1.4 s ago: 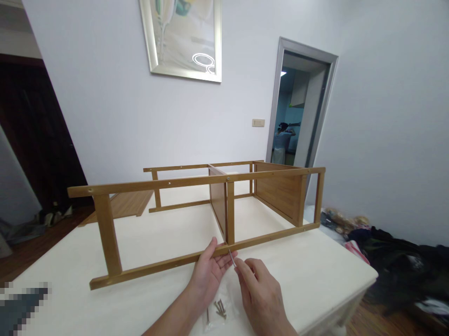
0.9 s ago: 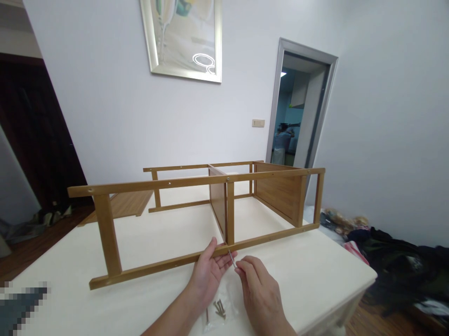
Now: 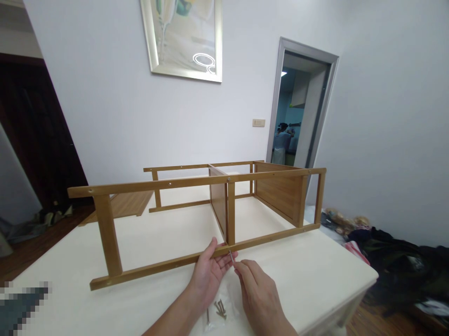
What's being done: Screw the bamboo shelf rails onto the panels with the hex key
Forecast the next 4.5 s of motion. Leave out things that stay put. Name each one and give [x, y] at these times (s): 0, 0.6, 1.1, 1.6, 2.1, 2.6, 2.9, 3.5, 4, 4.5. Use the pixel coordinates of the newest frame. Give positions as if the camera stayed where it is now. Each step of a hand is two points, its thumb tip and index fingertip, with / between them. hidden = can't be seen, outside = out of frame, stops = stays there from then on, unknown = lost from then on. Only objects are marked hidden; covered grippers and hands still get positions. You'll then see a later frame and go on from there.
right hand: [242, 272]/[231, 264] [244, 273]/[231, 265] [244, 271]/[231, 264] [243, 269]/[235, 268] [237, 268]/[234, 272] [234, 265]/[240, 282] [235, 264]/[244, 276] [235, 265]/[237, 274] [237, 266]/[237, 279] [234, 264]/[237, 274]

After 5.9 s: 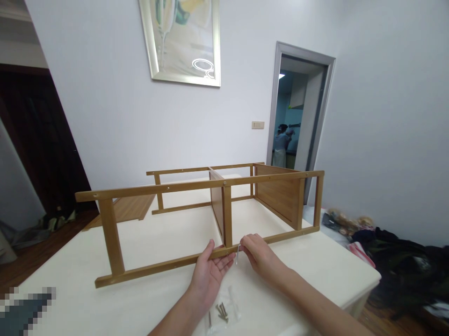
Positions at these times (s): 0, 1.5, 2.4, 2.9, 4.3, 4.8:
bamboo shelf frame: [218, 209] [220, 210] [218, 220] [217, 223] stops
metal hex key: [238, 253] [240, 260] [238, 277] [239, 284] [239, 286] [239, 281]
left hand: [217, 240]/[224, 246] [223, 258]/[224, 260] [218, 274]/[218, 278] [219, 284]/[217, 282] stops
right hand: [245, 244]/[243, 254] [251, 256]/[244, 261] [247, 267]/[244, 273] [244, 271]/[244, 279] [244, 273]/[244, 280] [246, 269]/[244, 275]

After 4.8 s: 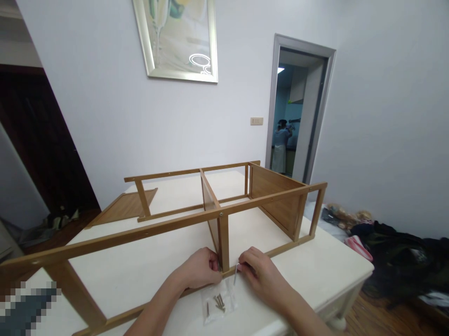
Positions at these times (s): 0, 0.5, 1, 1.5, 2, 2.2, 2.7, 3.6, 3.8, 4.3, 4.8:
metal hex key: [236, 273] [242, 252] [241, 252] [243, 248] [244, 248] [245, 247] [250, 247] [252, 248] [252, 248] [249, 241] [230, 227]
left hand: [216, 278]/[213, 276] [214, 277]/[213, 276] [215, 278]/[214, 277] [215, 277]/[214, 276] [214, 276]/[214, 276] [214, 276]/[214, 277] [216, 277]/[215, 277] [218, 215]/[223, 196] [217, 216]/[221, 197] [216, 213]/[218, 197] [216, 213]/[222, 199]
right hand: [243, 262]/[241, 268] [251, 254]/[247, 258] [252, 256]/[249, 260] [252, 250]/[245, 250] [251, 250]/[245, 250] [251, 248]/[245, 247] [250, 248]/[247, 248] [251, 248]/[250, 255] [250, 247]/[251, 254] [254, 245]/[248, 239] [243, 245]/[233, 236]

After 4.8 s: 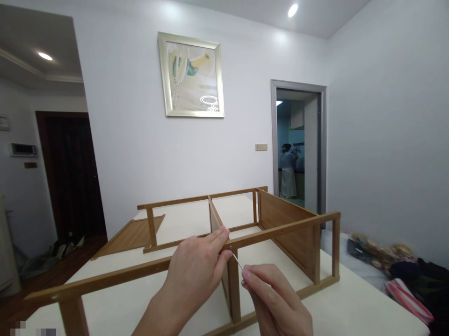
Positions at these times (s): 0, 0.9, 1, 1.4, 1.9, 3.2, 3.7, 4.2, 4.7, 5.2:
metal hex key: [239, 265] [234, 258] [234, 257] [234, 257] [235, 261] [231, 257] [232, 258] [232, 259] stops
right hand: [254, 287]/[242, 276] [246, 277]/[233, 269] [245, 276]/[234, 269] [241, 275]/[232, 270] [244, 260]/[241, 264] [241, 278]/[231, 271] [245, 280]/[231, 269] [236, 272]/[233, 270] [247, 257]/[243, 260] [247, 274]/[245, 266]

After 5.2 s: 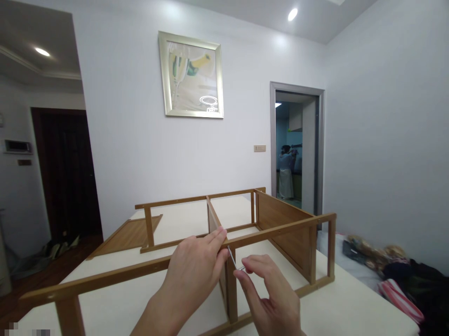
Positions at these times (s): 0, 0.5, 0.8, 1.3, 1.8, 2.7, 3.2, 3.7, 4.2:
right hand: [245, 273]/[243, 266] [244, 273]/[238, 272] [244, 277]/[235, 268] [243, 273]/[237, 271] [241, 278]/[231, 267] [240, 277]/[230, 267] [238, 278]/[229, 268] [233, 272]/[230, 272] [233, 270]/[237, 283]

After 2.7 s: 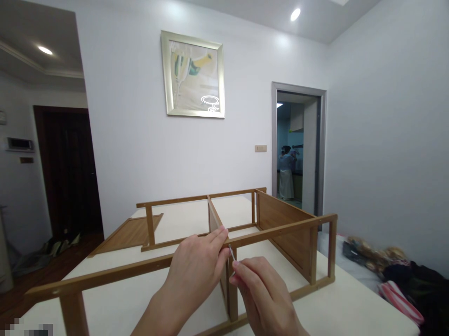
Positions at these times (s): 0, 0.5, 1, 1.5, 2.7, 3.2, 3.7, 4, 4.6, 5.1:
metal hex key: [232, 257] [233, 257] [232, 256] [233, 263] [255, 312] [255, 316] [256, 316] [259, 316] hidden hidden
right hand: [242, 276]/[232, 267] [239, 278]/[231, 267] [234, 271]/[231, 271] [235, 269]/[238, 282] [269, 307]/[261, 315] [273, 315]/[258, 318] [265, 308]/[258, 312] [268, 303]/[258, 295] [251, 295]/[246, 288] [245, 290]/[240, 282]

